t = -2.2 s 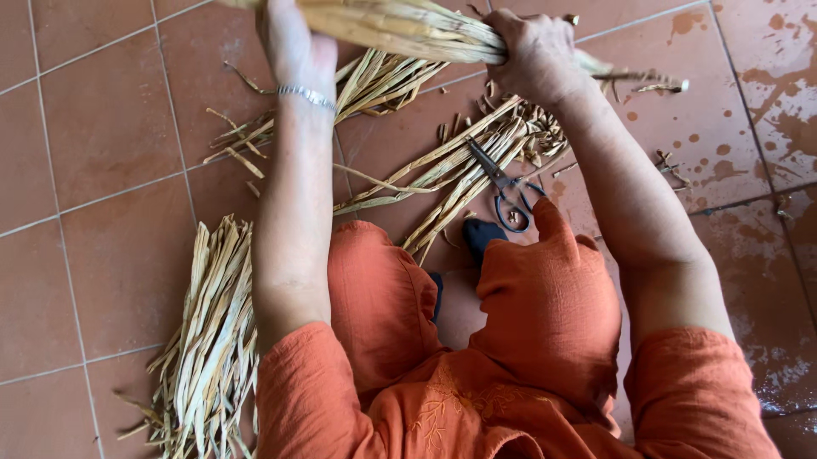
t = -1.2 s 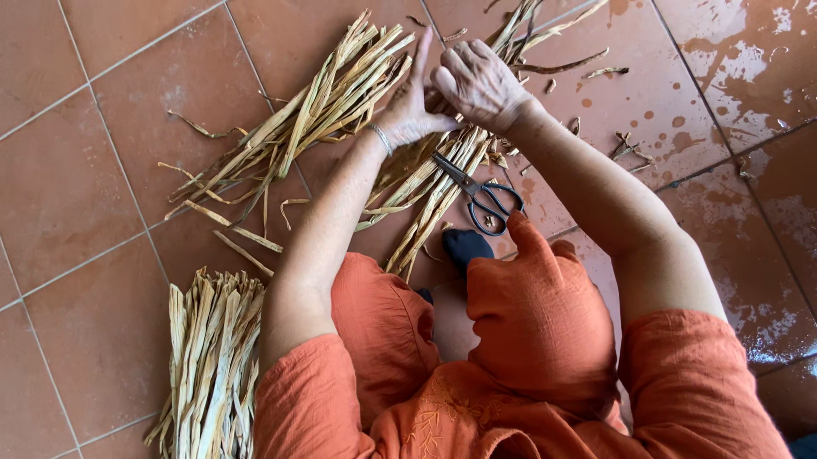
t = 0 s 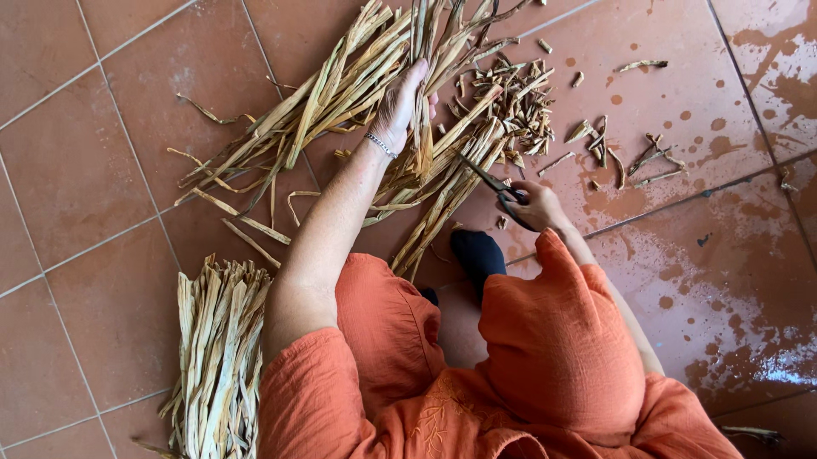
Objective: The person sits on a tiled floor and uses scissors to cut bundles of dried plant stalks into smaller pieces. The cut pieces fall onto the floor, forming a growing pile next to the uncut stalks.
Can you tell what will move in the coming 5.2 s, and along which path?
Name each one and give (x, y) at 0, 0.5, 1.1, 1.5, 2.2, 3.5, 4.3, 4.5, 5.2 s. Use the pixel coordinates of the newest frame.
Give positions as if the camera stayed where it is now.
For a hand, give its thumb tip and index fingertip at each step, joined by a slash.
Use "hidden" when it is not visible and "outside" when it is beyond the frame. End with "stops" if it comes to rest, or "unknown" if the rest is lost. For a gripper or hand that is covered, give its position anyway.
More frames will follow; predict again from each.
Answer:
large black scissors: (502, 190) (525, 141) (515, 144) (519, 129) (510, 134) (575, 111) (527, 131) (532, 133) (543, 128)
left hand: (422, 63)/(436, 73) (431, 75)/(431, 78) (439, 78)/(436, 71) (435, 81)/(437, 76) (440, 87)/(439, 81) (427, 91)/(424, 82) (432, 82)/(437, 88) (438, 90)/(433, 94) (439, 96)/(435, 94)
right hand: (501, 202)/(511, 182) (530, 157)/(524, 127) (500, 167)/(525, 122) (510, 152)/(523, 122) (495, 167)/(525, 124) (567, 129)/(564, 106) (520, 150)/(524, 125) (526, 152)/(533, 124) (539, 147)/(543, 111)

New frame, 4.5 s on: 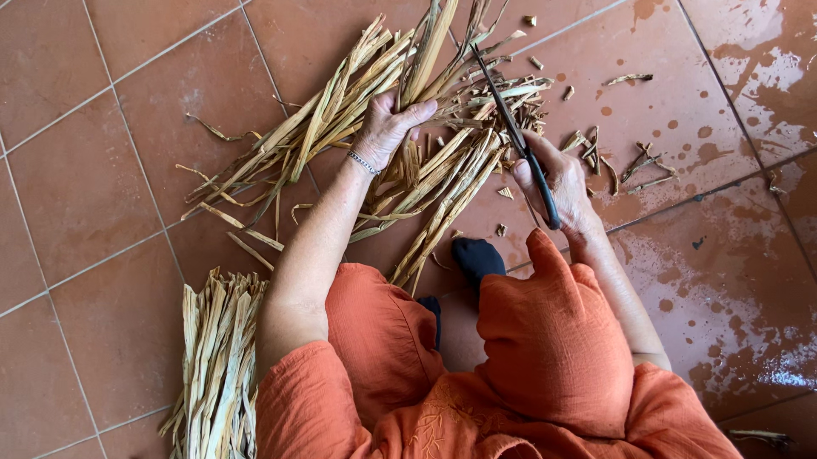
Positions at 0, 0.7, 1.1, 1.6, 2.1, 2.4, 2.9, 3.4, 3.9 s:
large black scissors: (521, 144) (531, 139) (521, 143) (520, 137) (520, 134) (533, 137) (571, 112) (569, 143) (525, 125)
bundle of dried stalks with dark tips: (415, 99) (418, 105) (417, 105) (425, 112) (435, 129) (434, 127) (436, 133) (396, 100) (381, 98)
left hand: (432, 107)/(427, 111) (433, 112)/(430, 110) (427, 106)/(432, 103) (420, 95)/(435, 90) (444, 109)/(460, 92) (440, 107)/(456, 90) (441, 123)/(453, 104) (409, 92)/(419, 95) (387, 85)/(401, 92)
right hand: (516, 162)/(522, 137) (528, 156)/(531, 124) (520, 158)/(519, 145) (525, 157)/(522, 129) (527, 146)/(510, 154) (576, 139)/(503, 142) (602, 110)/(539, 117) (588, 148)/(552, 141) (501, 150)/(536, 112)

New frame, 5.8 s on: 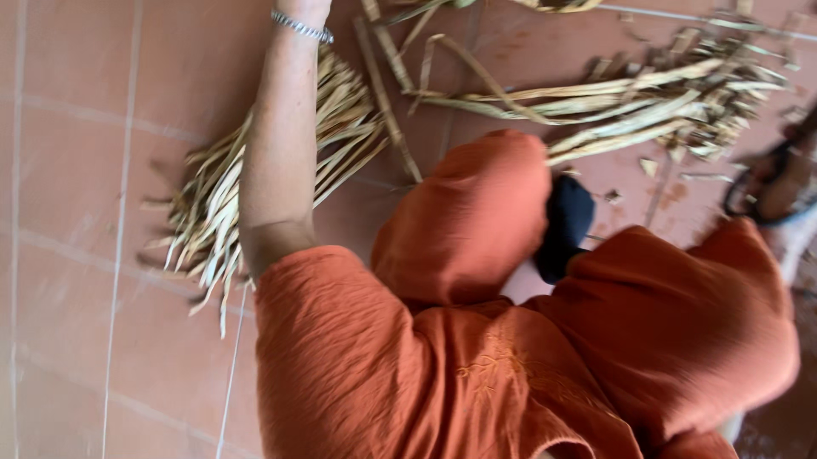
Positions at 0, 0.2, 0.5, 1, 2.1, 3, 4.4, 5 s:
large black scissors: (779, 172) (745, 198) (735, 180) (748, 179) (746, 174) (767, 145) (721, 154) (761, 143)
bundle of dried stalks with dark tips: hidden (221, 67) (257, 138) (279, 132) hidden hidden hidden hidden
bundle of long pale dried stalks: (625, 108) (625, 108) (625, 108) (625, 108) (625, 108) (658, 128) (651, 126) (686, 129)
right hand: (782, 134)/(734, 148) (751, 137)/(713, 151) (741, 131)/(709, 146) (730, 116)/(708, 133) (756, 179)/(722, 180) (774, 152)/(761, 136) (727, 165)/(716, 146) (762, 156)/(729, 152)

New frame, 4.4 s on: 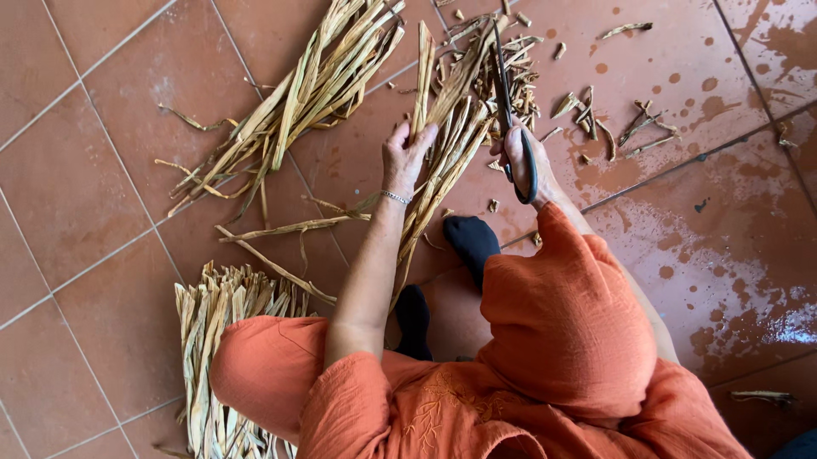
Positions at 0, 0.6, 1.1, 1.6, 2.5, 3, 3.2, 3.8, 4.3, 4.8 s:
large black scissors: (508, 121) (517, 103) (517, 101) (542, 119) (508, 98) (471, 69) (454, 78) (456, 84) (461, 85) (473, 77)
bundle of long pale dried stalks: (434, 147) (449, 137) (448, 139) (431, 174) (407, 119) (359, 90) (362, 92) (370, 104) (350, 100) (357, 101)
left hand: (432, 127)/(428, 131) (456, 140)/(455, 138) (458, 127)/(459, 130) (445, 159)/(430, 158) (426, 81)/(424, 76) (381, 56)/(376, 45) (388, 61)/(379, 49) (395, 78)/(387, 62) (372, 72)/(370, 64) (374, 69)/(374, 64)
right hand: (513, 129)/(506, 114) (519, 114)/(508, 118) (515, 110)/(504, 124) (555, 115)/(527, 120) (511, 109)/(498, 98) (477, 91)/(461, 57) (457, 101)/(449, 65) (457, 99)/(452, 96) (467, 104)/(456, 68) (479, 101)/(460, 59)

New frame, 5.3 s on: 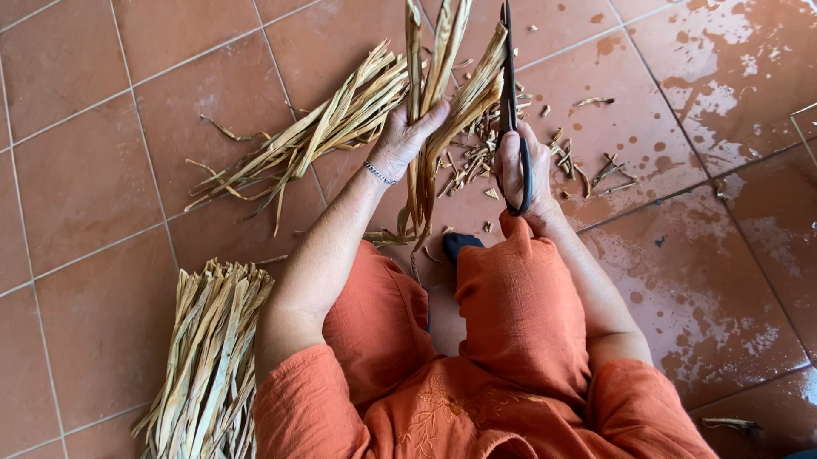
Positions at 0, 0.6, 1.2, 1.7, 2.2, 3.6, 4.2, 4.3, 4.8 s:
large black scissors: (511, 117) (511, 118) (524, 117) (508, 130) (512, 125) (456, 182) (473, 199) (476, 207) (472, 208)
bundle of long pale dried stalks: (425, 125) (434, 121) (436, 128) (430, 133) (439, 135) (267, 102) (382, 220) (389, 223) (412, 213)
left hand: (444, 105)/(446, 108) (439, 100)/(462, 98) (444, 111)/(453, 132) (445, 110)/(456, 119) (455, 122)/(465, 104) (228, 82)/(233, 65) (302, 247)/(334, 256) (330, 252)/(357, 272) (434, 218)/(402, 163)
right hand: (510, 131)/(499, 125) (522, 135)/(505, 103) (527, 129)/(508, 133) (516, 150)/(499, 119) (517, 148)/(497, 134) (465, 177)/(458, 203) (457, 193)/(462, 201) (460, 198)/(467, 209) (459, 209)/(465, 201)

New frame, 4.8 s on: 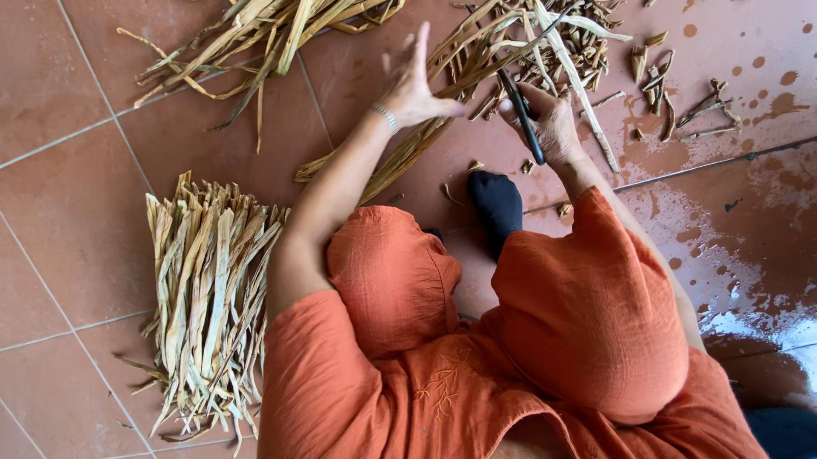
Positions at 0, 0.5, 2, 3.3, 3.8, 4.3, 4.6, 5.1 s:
large black scissors: (517, 105) (518, 127) (527, 132) (509, 125) (531, 108) (506, 132) (535, 127) (537, 92)
bundle of long pale dried stalks: (434, 108) (410, 95) (401, 80) (395, 88) (384, 88) (385, 86) (387, 86) (389, 80)
left hand: (462, 110)/(422, 24) (427, 64)/(430, 78) (413, 51)/(427, 74) (415, 73)/(418, 81) (408, 78)/(405, 79) (408, 80)/(405, 80) (408, 76)/(408, 76) (403, 58)/(405, 77)
right hand: (499, 107)/(509, 90) (518, 140)/(517, 131) (540, 154)/(511, 151) (525, 118)/(493, 135) (531, 122)/(522, 114) (512, 139)/(508, 147) (531, 157)/(538, 130) (534, 107)/(527, 103)

